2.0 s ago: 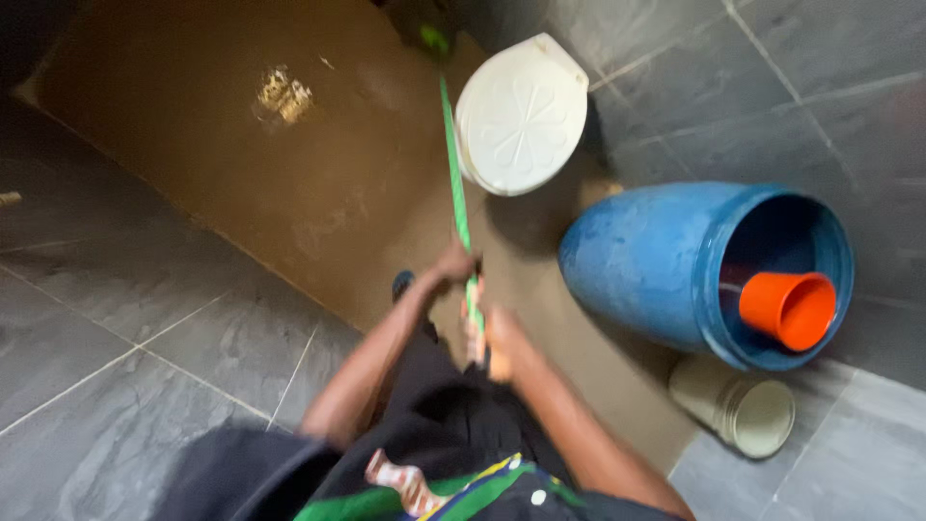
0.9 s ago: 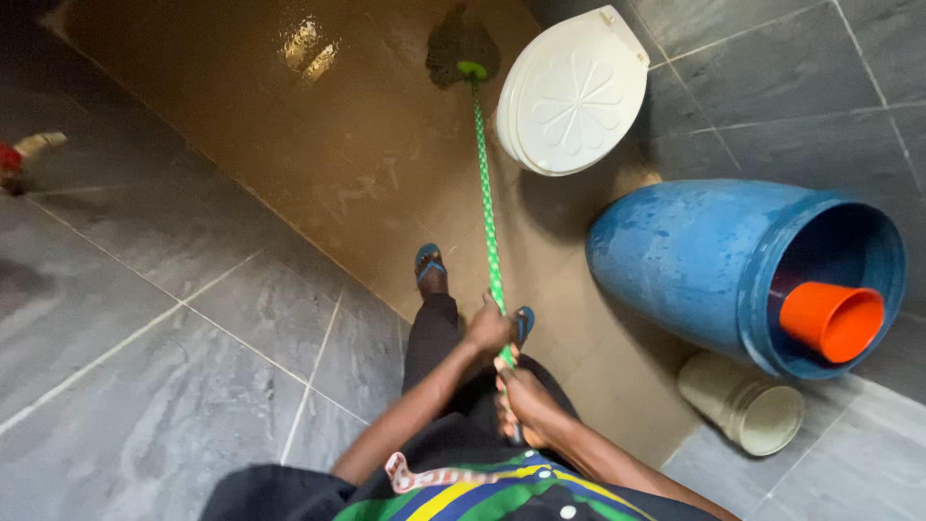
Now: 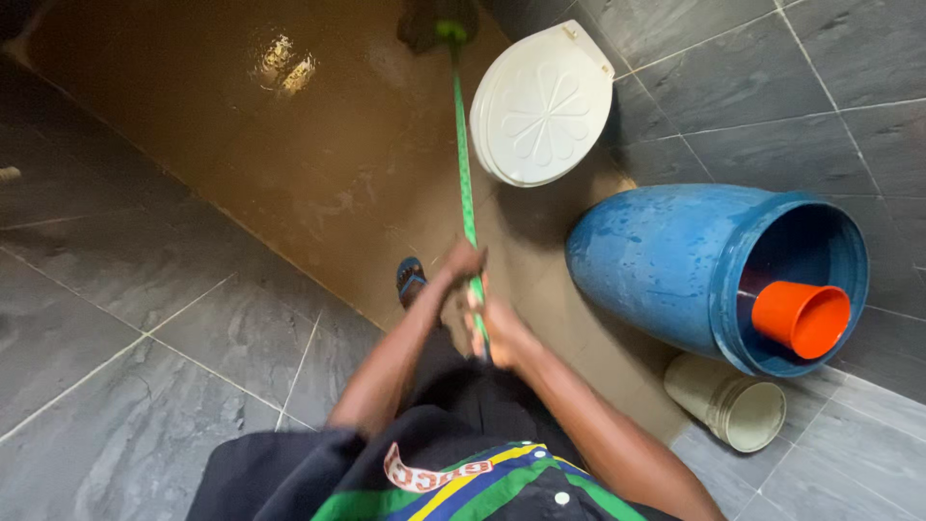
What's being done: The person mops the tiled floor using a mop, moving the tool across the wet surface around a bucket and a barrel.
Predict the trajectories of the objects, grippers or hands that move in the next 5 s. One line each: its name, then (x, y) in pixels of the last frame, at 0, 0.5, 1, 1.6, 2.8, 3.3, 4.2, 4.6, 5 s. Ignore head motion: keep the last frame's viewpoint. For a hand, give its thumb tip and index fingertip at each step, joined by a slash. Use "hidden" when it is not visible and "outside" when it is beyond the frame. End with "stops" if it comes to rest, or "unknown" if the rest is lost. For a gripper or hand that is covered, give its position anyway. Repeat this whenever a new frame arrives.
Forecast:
mop with green patterned handle: (464, 171) (472, 184) (470, 134) (476, 211) (441, 171) (485, 278) (526, 305) (510, 320) (521, 360)
left hand: (494, 244)/(476, 242) (504, 273)/(498, 271) (497, 204)/(497, 214) (523, 306)/(502, 300) (504, 254)/(502, 258) (565, 330)/(548, 326) (632, 344)/(580, 320) (603, 335)/(585, 322) (654, 368)/(618, 348)
right hand: (474, 296)/(469, 305) (501, 344)/(491, 346) (494, 248)/(483, 247) (539, 372)/(525, 372) (520, 309)/(521, 305) (615, 421)/(619, 424) (690, 402)/(674, 390) (668, 392)/(649, 369) (724, 436)/(697, 401)

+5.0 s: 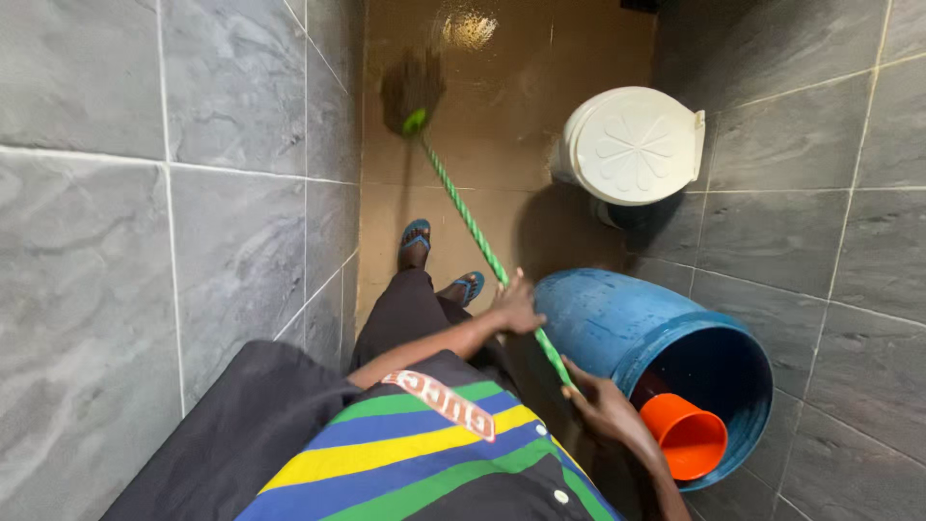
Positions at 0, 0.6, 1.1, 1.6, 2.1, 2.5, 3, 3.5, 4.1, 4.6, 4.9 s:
mop with green patterned handle: (466, 217) (410, 182) (415, 174) (442, 210) (397, 133) (416, 188) (399, 160) (394, 128) (396, 163) (391, 160) (390, 155)
left hand: (548, 318)/(533, 292) (466, 288)/(462, 282) (470, 252)/(472, 246) (515, 302)/(514, 302) (447, 228)/(448, 226) (479, 283)/(478, 282) (458, 257)/(455, 250) (457, 194)/(454, 196) (463, 233)/(462, 230) (451, 231)/(444, 232) (448, 205)/(438, 204)
right hand: (559, 386)/(559, 355) (471, 337)/(476, 315) (470, 319)/(473, 303) (522, 370)/(528, 344) (451, 294)/(460, 278) (496, 348)/(504, 322) (469, 332)/(474, 304) (458, 268)/(465, 243) (463, 313)/(469, 290) (457, 328)/(462, 302) (441, 298)/(449, 280)

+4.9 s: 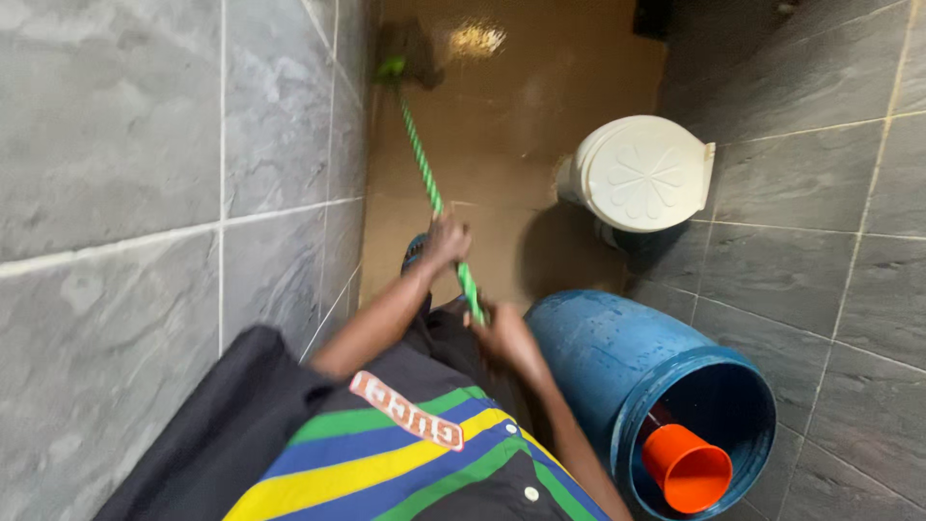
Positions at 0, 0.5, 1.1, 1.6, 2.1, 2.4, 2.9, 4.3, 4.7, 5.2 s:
mop with green patterned handle: (425, 171) (438, 183) (432, 140) (430, 152) (443, 164) (428, 118) (439, 99) outside outside outside
left hand: (477, 224)/(466, 222) (486, 270)/(480, 266) (472, 217)/(467, 215) (474, 222)/(469, 218) (485, 231)/(492, 236) (458, 166)/(460, 151) (487, 191)/(493, 197) outside outside outside
right hand: (469, 322)/(476, 302) (490, 358)/(497, 320) (463, 309)/(469, 280) (484, 301)/(472, 293) (505, 320)/(495, 296) (475, 233)/(468, 238) (500, 237)/(491, 230) outside outside outside

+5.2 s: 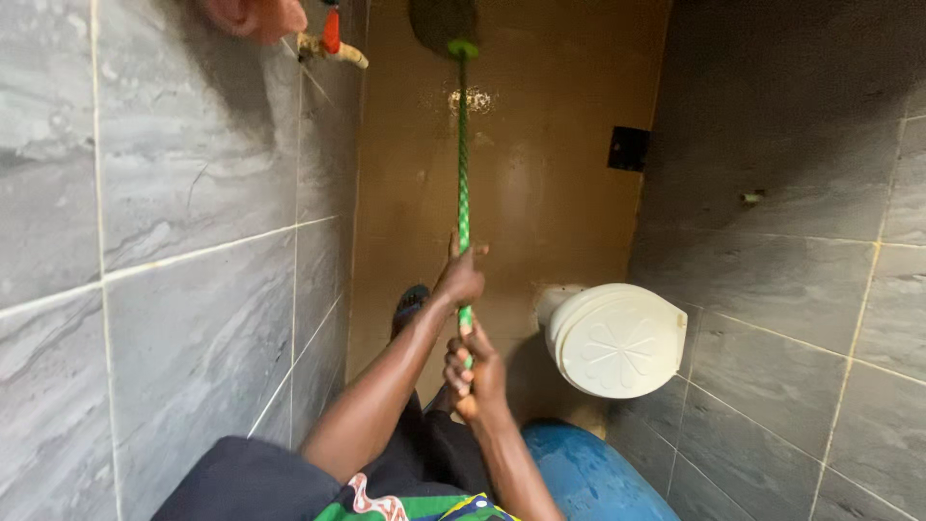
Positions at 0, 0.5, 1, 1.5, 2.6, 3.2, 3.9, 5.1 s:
mop with green patterned handle: (463, 166) (498, 155) (491, 268) (495, 346) (531, 355) (605, 356) (642, 328) (708, 237)
left hand: (476, 270)/(475, 233) (508, 198)/(497, 165) (504, 392)/(501, 359) (519, 446)/(516, 413) (546, 453)/(550, 398) (594, 443)/(606, 413) (624, 405)/(623, 363) (618, 384)/(606, 357)
right hand: (470, 327)/(463, 310) (506, 264)/(499, 248) (505, 469)/(499, 444) outside outside outside outside/(645, 509) (689, 304)/(683, 305)

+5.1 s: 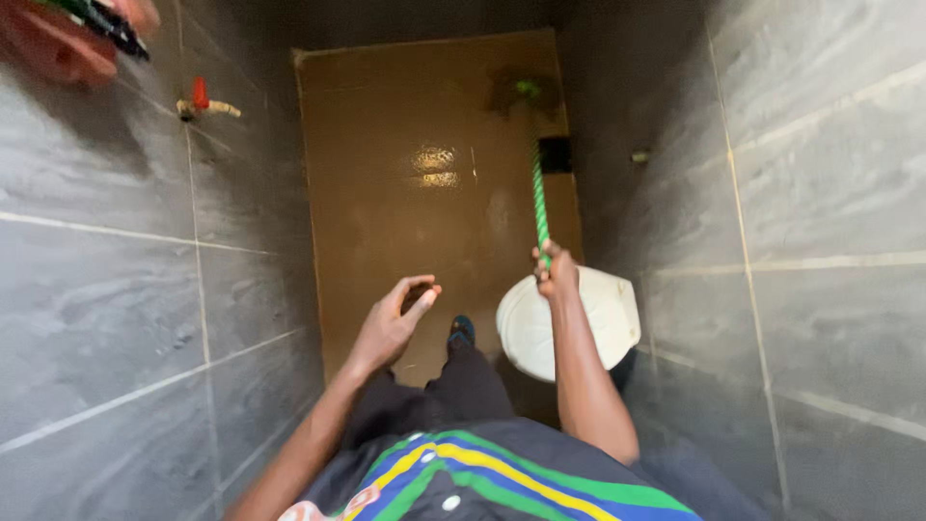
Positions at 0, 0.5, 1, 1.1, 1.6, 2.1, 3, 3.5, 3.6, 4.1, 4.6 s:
mop with green patterned handle: (537, 174) (546, 156) (528, 147) (510, 149) (512, 253) (436, 269) (457, 387) (467, 464) (466, 438) (464, 504) (458, 417)
left hand: (431, 296)/(430, 282) (477, 290)/(474, 273) (449, 336)/(443, 316) (432, 354)/(428, 331) (335, 458)/(331, 431) outside outside outside outside outside outside
right hand: (544, 237)/(540, 239) (566, 249)/(568, 233) (529, 210)/(527, 196) (508, 213)/(504, 199) (584, 359)/(576, 343) (450, 336)/(454, 344) (495, 476)/(488, 476) outside outside/(461, 518) outside outside/(460, 503)

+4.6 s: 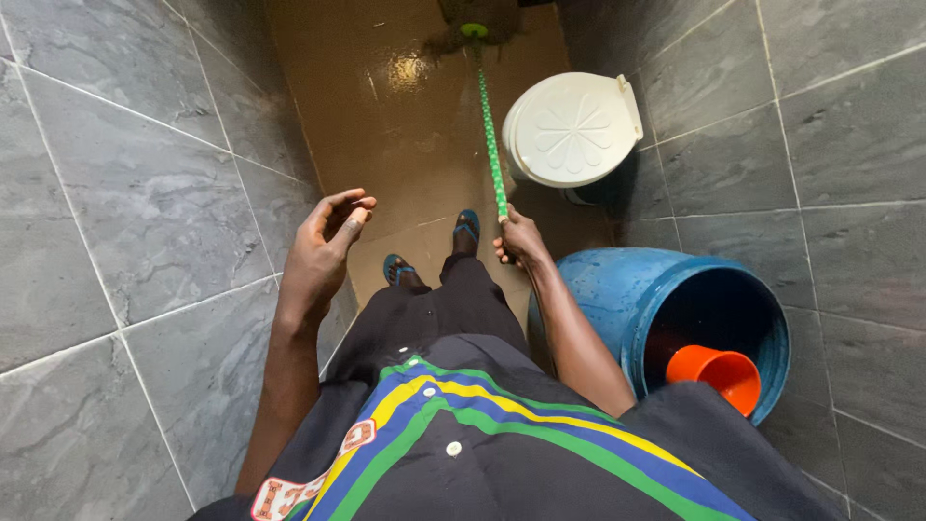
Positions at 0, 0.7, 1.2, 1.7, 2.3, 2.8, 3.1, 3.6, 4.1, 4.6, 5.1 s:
mop with green patterned handle: (488, 116) (480, 113) (495, 129) (486, 127) (501, 119) (486, 83) (407, 110) (446, 40) outside outside (377, 31)
left hand: (360, 217)/(362, 198) (299, 258)/(304, 241) (283, 333)/(289, 318) (276, 364)/(282, 350) (266, 390)/(272, 372) (282, 384)/(279, 360) (309, 374)/(304, 349) (320, 177)/(281, 153) (275, 16)/(296, 38) outside (138, 69)/(164, 90)
right hand: (505, 221)/(508, 207) (471, 172)/(468, 182) (466, 171)/(458, 183) (437, 197)/(430, 212) (454, 175)/(442, 192) (439, 101)/(423, 112) (328, 115)/(314, 120) (375, 33)/(358, 48) (362, 57)/(375, 28) (318, 42)/(327, 59) (280, 61)/(292, 76)

